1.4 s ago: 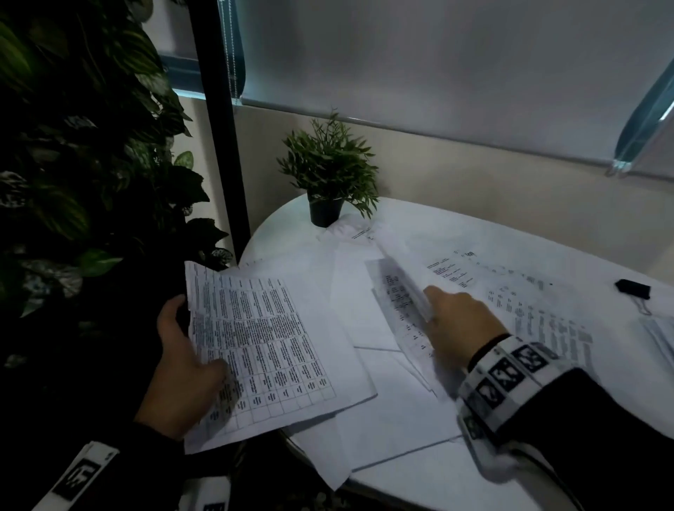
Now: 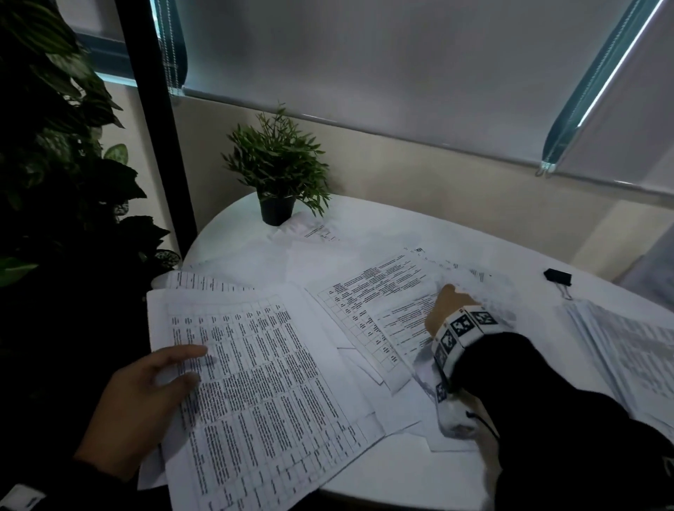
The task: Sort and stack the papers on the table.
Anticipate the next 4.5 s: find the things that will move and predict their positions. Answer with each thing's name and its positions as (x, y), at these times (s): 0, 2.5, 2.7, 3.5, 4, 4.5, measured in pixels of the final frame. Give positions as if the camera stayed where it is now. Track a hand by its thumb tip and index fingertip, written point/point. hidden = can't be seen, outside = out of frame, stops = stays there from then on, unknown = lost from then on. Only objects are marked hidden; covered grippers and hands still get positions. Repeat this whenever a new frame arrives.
bundle of printed table sheets: (258, 395) hidden hidden (651, 360) stops
printed table sheets: (416, 319) (416, 319) (416, 319) (416, 319) (423, 279) (246, 357)

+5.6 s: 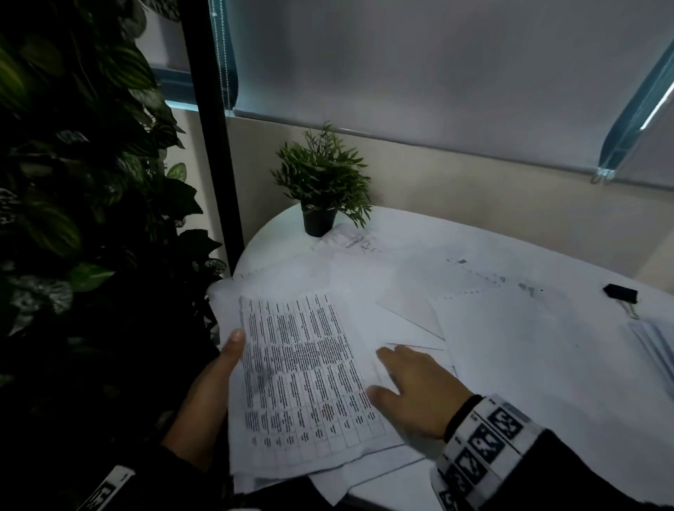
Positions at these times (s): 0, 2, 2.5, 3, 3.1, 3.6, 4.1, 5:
printed table sheets: (300, 379) outside stops
stack of printed table sheets: (505, 353) (505, 353) (511, 338) (316, 387) (316, 389) (279, 372) (325, 392) (299, 408)
printed table sheet: hidden hidden hidden (507, 349) (507, 349) (363, 355) (330, 387) hidden
left hand: (253, 337)/(275, 337) (287, 389)/(290, 389) (333, 383)/(329, 373) (279, 379)/(278, 357) (274, 389)/(273, 352) (265, 338)/(286, 344) (260, 385)/(235, 330) (257, 374)/(249, 344)
right hand: (357, 389)/(371, 346) (534, 385)/(586, 366) (512, 343)/(504, 307) (474, 360)/(493, 333) (480, 380)/(500, 370) (397, 313)/(373, 296) (443, 341)/(454, 330) (397, 334)/(395, 308)

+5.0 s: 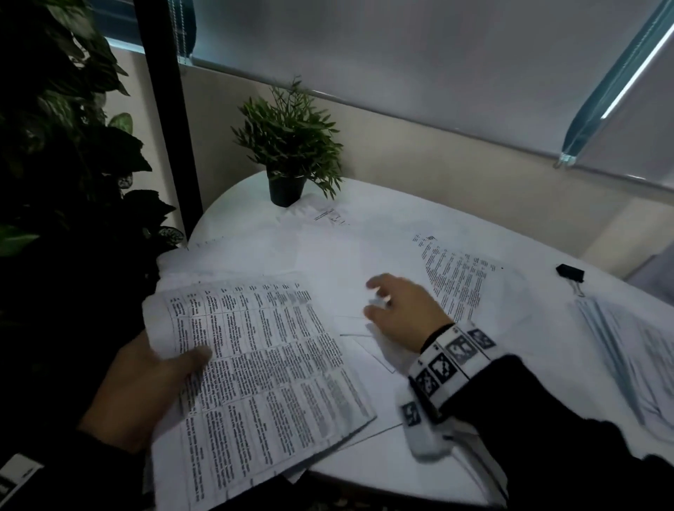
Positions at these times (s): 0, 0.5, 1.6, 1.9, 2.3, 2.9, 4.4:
stack of printed table sheets: (258, 385) (235, 379) (278, 318) (288, 201) (213, 295) (184, 327) (259, 363)
left hand: (211, 350)/(203, 318) (189, 343)/(151, 282) (213, 325)/(165, 261) (187, 253)/(123, 182) (142, 305)/(134, 284) (115, 337)/(109, 310) (219, 338)/(218, 329)
right hand: (364, 308)/(363, 282) (398, 331)/(372, 291) (335, 315)/(355, 279) (355, 265)/(364, 234) (359, 291)/(349, 259) (326, 302)/(327, 290) (421, 311)/(398, 300)

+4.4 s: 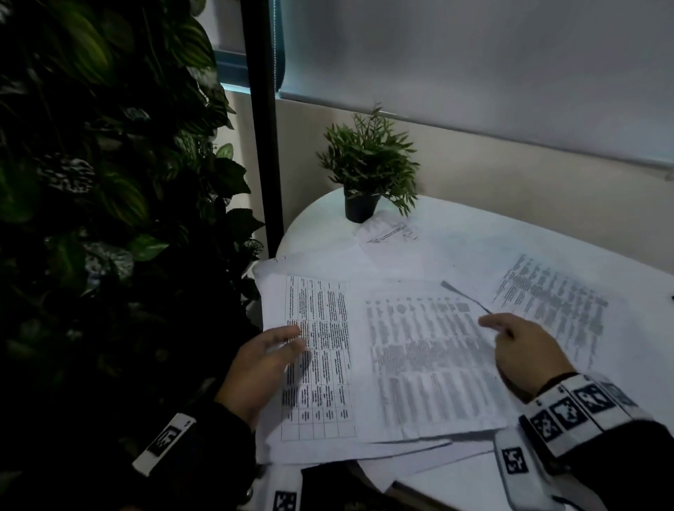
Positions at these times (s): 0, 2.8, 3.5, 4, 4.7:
stack of printed table sheets: (337, 369) outside stops
sheaf of printed pages: (553, 311) (553, 311) (551, 304) (385, 324) (343, 353)

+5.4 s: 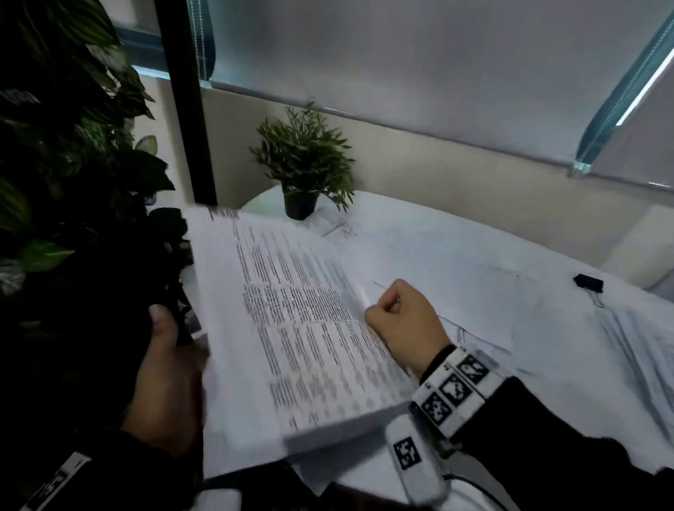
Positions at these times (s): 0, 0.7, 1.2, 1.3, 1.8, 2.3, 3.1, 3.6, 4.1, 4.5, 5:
sheaf of printed pages: (284, 369) (288, 363) (291, 362) (291, 362) (283, 411) (249, 363) (264, 378) (247, 354) (265, 390) (256, 362) (261, 366)
table sheet with handwritten heading: (300, 332) (291, 347) (293, 351) (293, 352) hidden hidden hidden hidden hidden hidden hidden
printed table sheet: hidden hidden (439, 293) (438, 293) (287, 257) (249, 362) hidden hidden hidden hidden hidden
sheet with blue screenshot: hidden hidden hidden hidden hidden (418, 301) (286, 336) (246, 344) hidden hidden hidden
table of contents sheet: hidden hidden hidden hidden hidden hidden hidden (403, 282) (263, 316) (261, 351) (261, 355)
printed table sheet: hidden hidden hidden hidden hidden hidden hidden hidden hidden (378, 378) (401, 250)
left hand: (176, 307)/(236, 310) (223, 370)/(247, 330) (225, 368)/(248, 335) (225, 366)/(247, 331) (225, 321)/(256, 351) (210, 351)/(201, 314) (187, 300)/(226, 318) (190, 355)/(193, 306) (171, 296)/(220, 308) (203, 359)/(190, 315) (206, 334)/(222, 330)
right hand: (368, 311)/(379, 311) (406, 302)/(406, 292) (401, 297)/(402, 292) (400, 299)/(400, 293) (367, 250)/(362, 265) (371, 317)/(389, 278) (331, 325)/(324, 315) (374, 322)/(380, 313) (343, 329)/(343, 305) (404, 337)/(446, 302) (434, 259)/(403, 234)

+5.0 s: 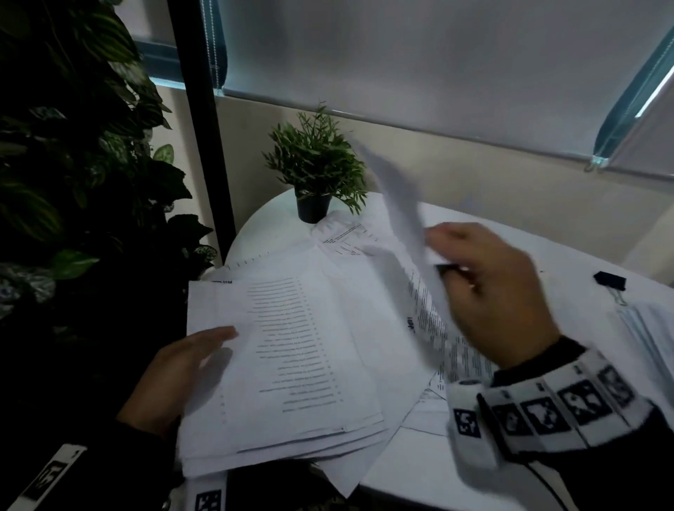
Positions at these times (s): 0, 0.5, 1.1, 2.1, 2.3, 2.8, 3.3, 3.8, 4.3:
sheaf of printed pages: (279, 369) (238, 348) (259, 352) (282, 319) (307, 211) (320, 304) hidden hidden hidden
printed table sheet: (416, 253) (240, 343) (262, 348) hidden hidden hidden hidden hidden hidden
left hand: (226, 338)/(242, 334) (187, 349)/(187, 313) (220, 337)/(226, 323) (243, 336)/(230, 299) (209, 276)/(194, 216) (259, 310)/(253, 272) unknown
right hand: (450, 261)/(417, 237) (344, 316)/(374, 272) (375, 220)/(374, 212) (329, 329)/(358, 291) (384, 272)/(397, 232) (377, 312)/(396, 289) unknown

